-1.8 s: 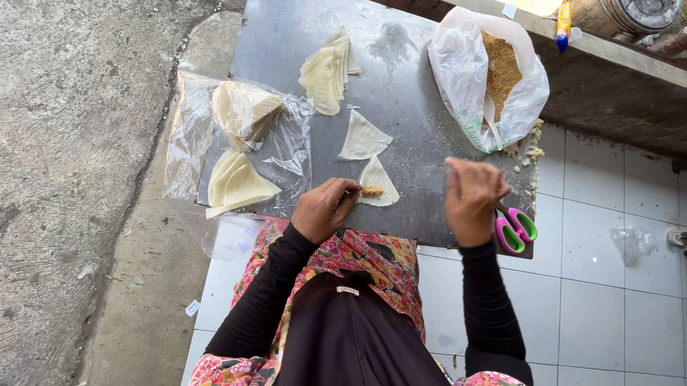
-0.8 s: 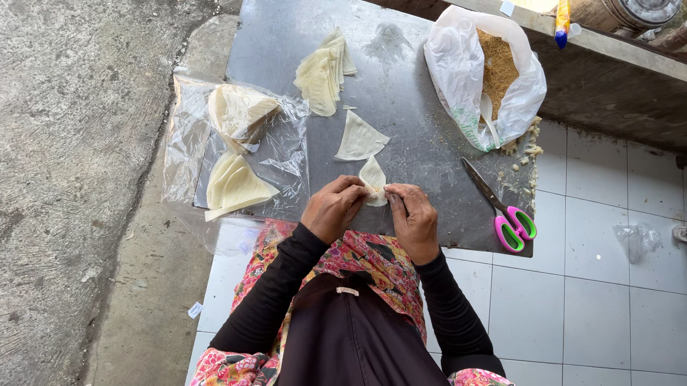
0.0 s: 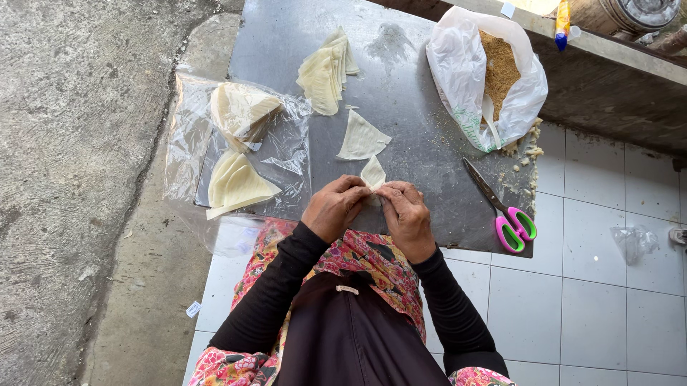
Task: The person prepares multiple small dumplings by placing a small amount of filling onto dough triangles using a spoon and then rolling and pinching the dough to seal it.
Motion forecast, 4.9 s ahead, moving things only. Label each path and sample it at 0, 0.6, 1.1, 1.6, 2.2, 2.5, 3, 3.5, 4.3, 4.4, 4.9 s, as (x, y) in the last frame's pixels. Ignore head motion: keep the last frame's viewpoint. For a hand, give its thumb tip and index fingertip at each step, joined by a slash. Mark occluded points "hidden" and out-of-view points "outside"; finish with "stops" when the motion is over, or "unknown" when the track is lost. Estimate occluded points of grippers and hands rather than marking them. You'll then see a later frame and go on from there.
left hand: (364, 203)/(368, 190) (368, 207)/(364, 195) (370, 200)/(364, 192) (365, 194)/(366, 187) (363, 181)/(359, 174) (363, 192)/(360, 185) (362, 186)/(357, 181) (363, 185)/(358, 178) (362, 182)/(357, 175) (361, 180)/(357, 174) (362, 175)/(354, 171)
right hand: (383, 197)/(380, 188) (382, 207)/(375, 193) (381, 199)/(378, 187) (381, 194)/(379, 185) (376, 192)/(378, 183) (376, 190)/(374, 182) (374, 192)/(374, 185) (373, 190)/(373, 183) (371, 186)/(373, 179) stops

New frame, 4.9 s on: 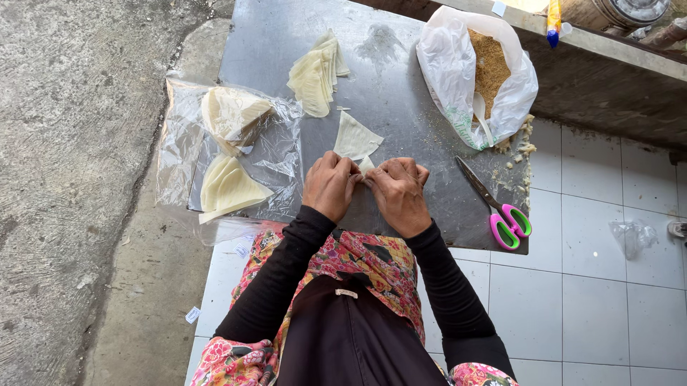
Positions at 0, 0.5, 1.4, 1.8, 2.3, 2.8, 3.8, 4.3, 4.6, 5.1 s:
white plastic spoon: (481, 113) (481, 113) (481, 113) (481, 113) (481, 113) (481, 113) (484, 120) (484, 117) (495, 104) (492, 105)
triangular dough wrapper: (366, 169) (366, 171) (367, 186) (368, 174) (371, 174) (362, 260) hidden hidden hidden hidden
triangular dough wrapper: (354, 138) (354, 138) (354, 138) (354, 138) (354, 138) (356, 145) (374, 181) stops
left hand: (359, 176)/(351, 172) (360, 176)/(352, 173) (358, 190)/(357, 184) (349, 183)/(358, 165) (353, 181)/(357, 164) (343, 169)/(333, 150) (354, 177)/(346, 177) stops
right hand: (367, 183)/(368, 175) (370, 181)/(370, 173) (378, 201)/(372, 184) (383, 182)/(375, 158) (381, 177)/(373, 165) (369, 261)/(366, 252) (492, 145)/(497, 142) (487, 137)/(495, 133) (501, 119)/(505, 117) (500, 118)/(501, 116)

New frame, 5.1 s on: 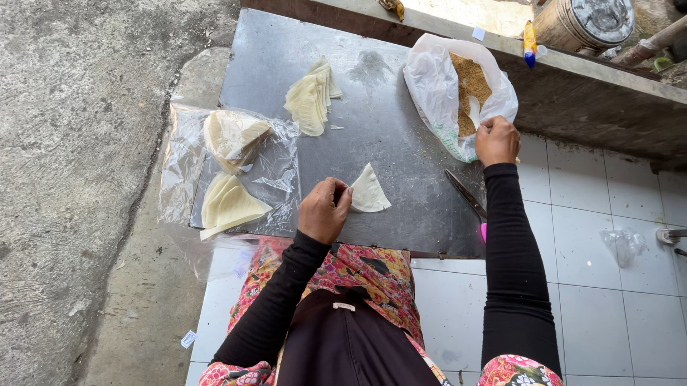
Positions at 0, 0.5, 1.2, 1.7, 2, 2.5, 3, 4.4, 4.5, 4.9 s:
white plastic spoon: (476, 116) (448, 151) (380, 195) (438, 156) (473, 134) (465, 132) stops
left hand: (349, 189)/(341, 191) (350, 189)/(343, 191) (350, 190)/(344, 191) (350, 188)/(346, 190) (351, 189)/(348, 190) (352, 196)/(354, 192) (357, 202)/(359, 192) (358, 202)/(360, 190) (358, 204)/(361, 191) (363, 209)/(361, 196)
right hand: (484, 127)/(485, 126) (463, 171)/(462, 164) (406, 208)/(400, 201) (457, 174)/(456, 171) (491, 142)/(491, 134) (395, 210)/(395, 201) (389, 202)/(385, 194) (375, 201)/(371, 192) (375, 202)/(369, 192) (375, 207)/(368, 195)

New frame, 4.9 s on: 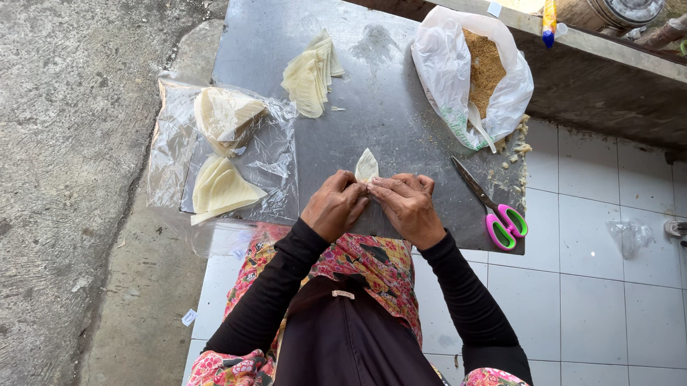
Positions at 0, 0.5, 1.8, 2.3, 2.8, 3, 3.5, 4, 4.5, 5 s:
triangular dough wrapper: (367, 174) (367, 172) (370, 167) (368, 169) (368, 168) (369, 166) (369, 164) (368, 162) (365, 147) (368, 144)
left hand: (365, 200)/(363, 186) (365, 192)/(361, 185) (362, 187)/(361, 178) (361, 181)/(355, 175) (361, 176)/(354, 172) (363, 176)/(354, 171) (359, 172)/(354, 167) (358, 169)/(354, 163) (351, 161)/(350, 150) (351, 161)/(350, 150)
right hand: (377, 198)/(370, 185) (374, 200)/(372, 183) (373, 186)/(373, 176) (370, 186)/(371, 177) (370, 185)/(371, 174) (371, 181)/(372, 173) (371, 177)/(373, 169) (379, 180)/(375, 165) (384, 154)/(376, 127) (374, 153)/(374, 139)

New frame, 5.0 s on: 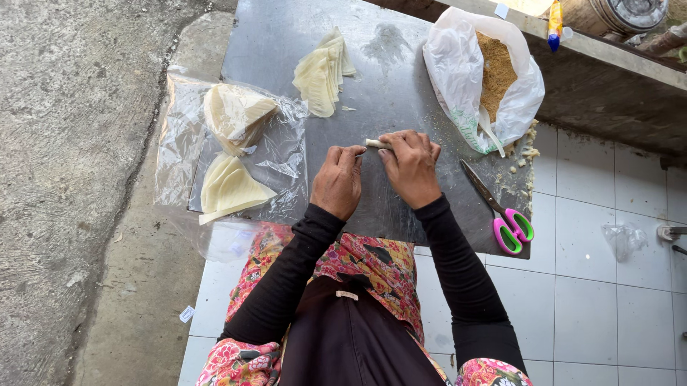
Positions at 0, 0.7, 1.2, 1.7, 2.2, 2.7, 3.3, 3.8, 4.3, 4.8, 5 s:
white plastic spoon: (486, 125) (486, 125) (486, 125) (486, 125) (486, 125) (486, 125) (484, 132) (483, 127) (482, 108) (501, 117) (480, 135)
triangular dough wrapper: (377, 144) (366, 290) hidden hidden hidden hidden hidden hidden hidden hidden hidden
triangular dough wrapper: hidden hidden hidden hidden (334, 98) (378, 204) (378, 211) (375, 191) stops
triangular dough wrapper: hidden hidden hidden hidden (341, 128) (355, 131) stops
left hand: (360, 160)/(359, 149) (362, 165)/(359, 157) (318, 94)/(313, 80) (318, 110)/(297, 95) (340, 114)/(326, 117) (372, 199)/(364, 186) (370, 200)/(365, 195) (368, 189)/(360, 181) stops
right hand: (383, 153)/(383, 139) (368, 294)/(366, 286) (361, 252)/(358, 234) (373, 277)/(370, 255) (376, 280)/(373, 261) (390, 261)/(400, 241) (484, 157)/(495, 142) (484, 147)/(490, 142) (490, 118)/(492, 118) (508, 129)/(509, 128) (492, 152)/(489, 148)

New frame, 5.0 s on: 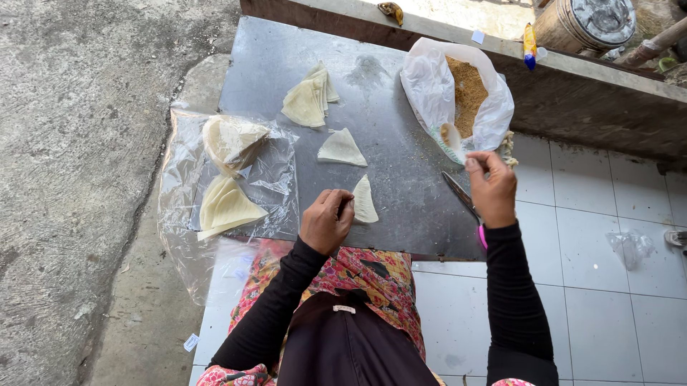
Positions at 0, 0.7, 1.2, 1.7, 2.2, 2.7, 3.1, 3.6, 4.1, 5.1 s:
white plastic spoon: (455, 145) (371, 201) (384, 192) (463, 129) stops
left hand: (350, 202)/(348, 195) (346, 200)/(346, 194) (345, 202)/(345, 196) (344, 201)/(343, 192) (352, 206)/(350, 199) (354, 210)/(356, 200) (354, 210)/(355, 197) (354, 210)/(355, 201) (352, 212)/(355, 204) (355, 218)/(358, 206)
right hand: (471, 160)/(468, 156) (396, 219)/(390, 210) (409, 210)/(406, 202) (484, 148)/(484, 139) (377, 219)/(378, 210) (371, 216)/(373, 208) (371, 216)/(372, 208) (365, 219)/(367, 207) stops

